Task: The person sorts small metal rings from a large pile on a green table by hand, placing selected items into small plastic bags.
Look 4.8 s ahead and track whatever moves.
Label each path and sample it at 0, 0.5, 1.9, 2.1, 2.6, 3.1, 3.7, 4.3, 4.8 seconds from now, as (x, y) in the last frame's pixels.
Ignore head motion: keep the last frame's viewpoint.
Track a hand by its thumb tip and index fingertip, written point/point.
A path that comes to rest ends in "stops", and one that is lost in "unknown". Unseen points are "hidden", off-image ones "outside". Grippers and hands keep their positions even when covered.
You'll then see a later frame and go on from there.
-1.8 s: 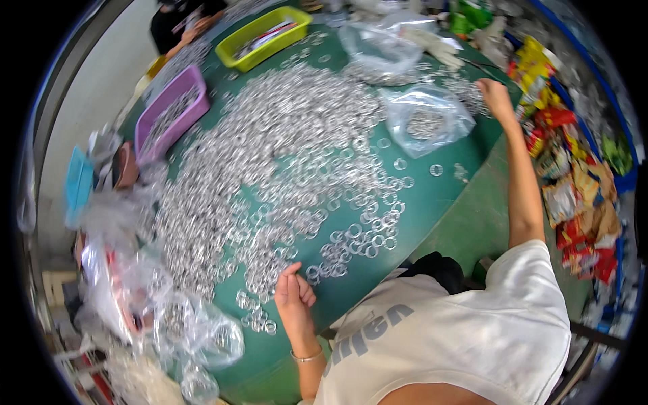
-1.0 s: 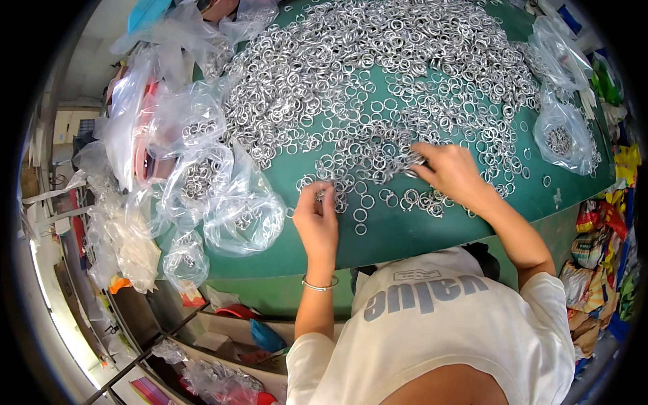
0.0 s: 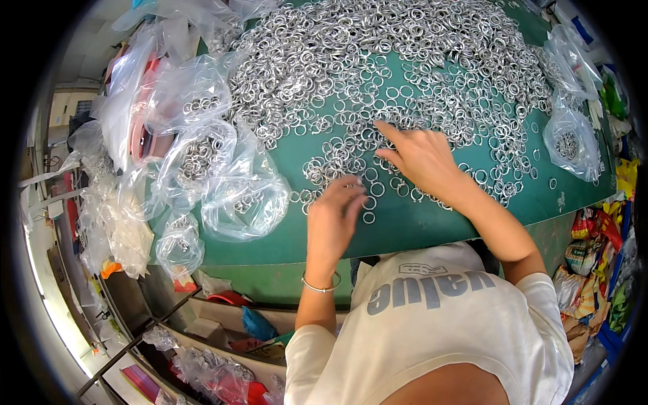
silver metal ring: hidden hidden (355, 190) (363, 188) (374, 193) hidden hidden hidden hidden
left hand: (357, 197)/(359, 191) (340, 147)/(338, 144) (341, 191)/(353, 178) (352, 189)/(365, 179) (366, 192)/(375, 183) (338, 209)/(327, 197) (316, 220)/(323, 219) (322, 206)/(316, 197) (326, 184)/(322, 180)
right hand: (387, 153)/(383, 133) (383, 157)/(382, 147) (411, 158)/(409, 149) (391, 183)/(393, 177) (383, 191)/(388, 197) (403, 174)/(410, 163) (332, 174)/(328, 158) (352, 147)/(358, 145) (345, 135)/(342, 125)

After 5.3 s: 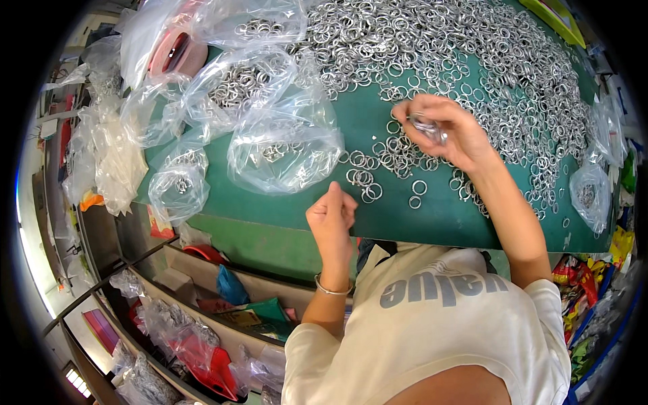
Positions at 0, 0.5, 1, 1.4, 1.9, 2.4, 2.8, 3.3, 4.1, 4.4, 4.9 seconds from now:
left hand: (338, 186)/(348, 196) (369, 195)/(362, 186) (364, 193)/(356, 190) (357, 186)/(352, 176) (346, 178)/(346, 178) (376, 205)/(378, 207) (374, 170)/(375, 172) (487, 159)/(495, 152) (485, 177)/(487, 165) (474, 181)/(475, 171) (471, 149)/(471, 127)
right hand: (413, 106)/(414, 124) (429, 159)/(422, 174) (406, 177)/(405, 169) (388, 168)/(383, 160) (433, 170)/(430, 158) (437, 186)/(440, 182) (488, 213)/(489, 195) (521, 181)/(529, 170) (518, 179)/(520, 178) (542, 168)/(543, 165) (537, 197)/(538, 192)

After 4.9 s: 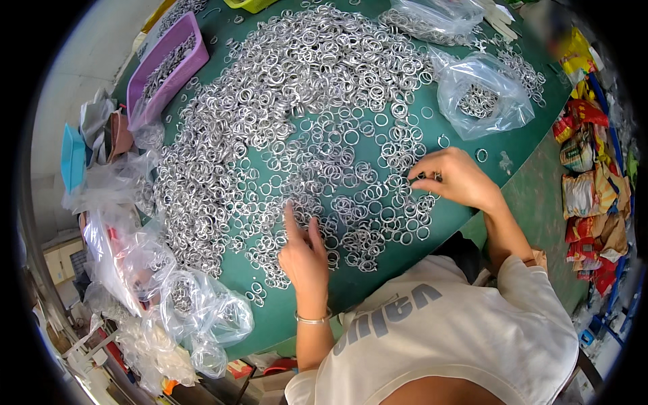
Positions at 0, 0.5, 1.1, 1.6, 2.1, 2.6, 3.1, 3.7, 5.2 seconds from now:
small bunch of metal rings: hidden hidden hidden hidden hidden hidden hidden (314, 215) (314, 262)
left hand: (313, 222)/(298, 205) (332, 237)/(328, 223) (334, 192)/(328, 173) (294, 221)/(293, 218) (313, 256)/(309, 247) (313, 255)/(309, 250) (319, 212)/(313, 202) (307, 224)/(309, 219) (305, 244)/(316, 231)
right hand: (415, 183)/(413, 176) (418, 144)/(419, 132) (368, 163)/(366, 152) (371, 166)/(372, 158) (335, 198)/(328, 183) (334, 188)/(342, 180) (332, 193)/(331, 185) (335, 179)/(336, 169) (333, 181)/(334, 175)

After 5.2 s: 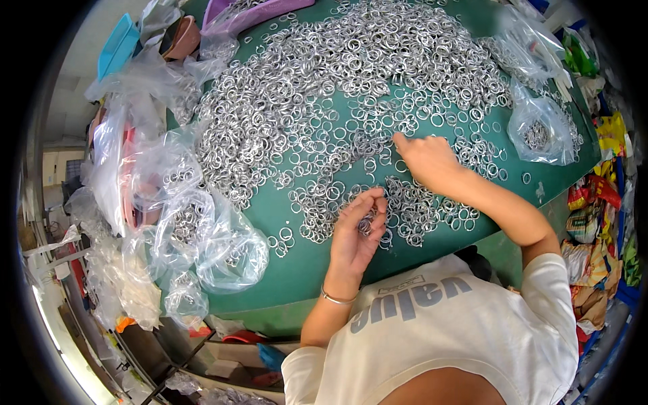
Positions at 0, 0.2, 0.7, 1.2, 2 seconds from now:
small bunch of metal rings: (369, 220) (381, 221) (381, 231) (361, 228) hidden
left hand: (368, 198)/(381, 190) (371, 195)/(394, 188) (386, 211)/(393, 198) (362, 202)/(375, 198) (329, 172)/(323, 169)
right hand: (403, 153)/(406, 147) (394, 208)/(394, 202) (385, 162)/(391, 155) (400, 154)/(411, 146) (370, 146)/(364, 142)

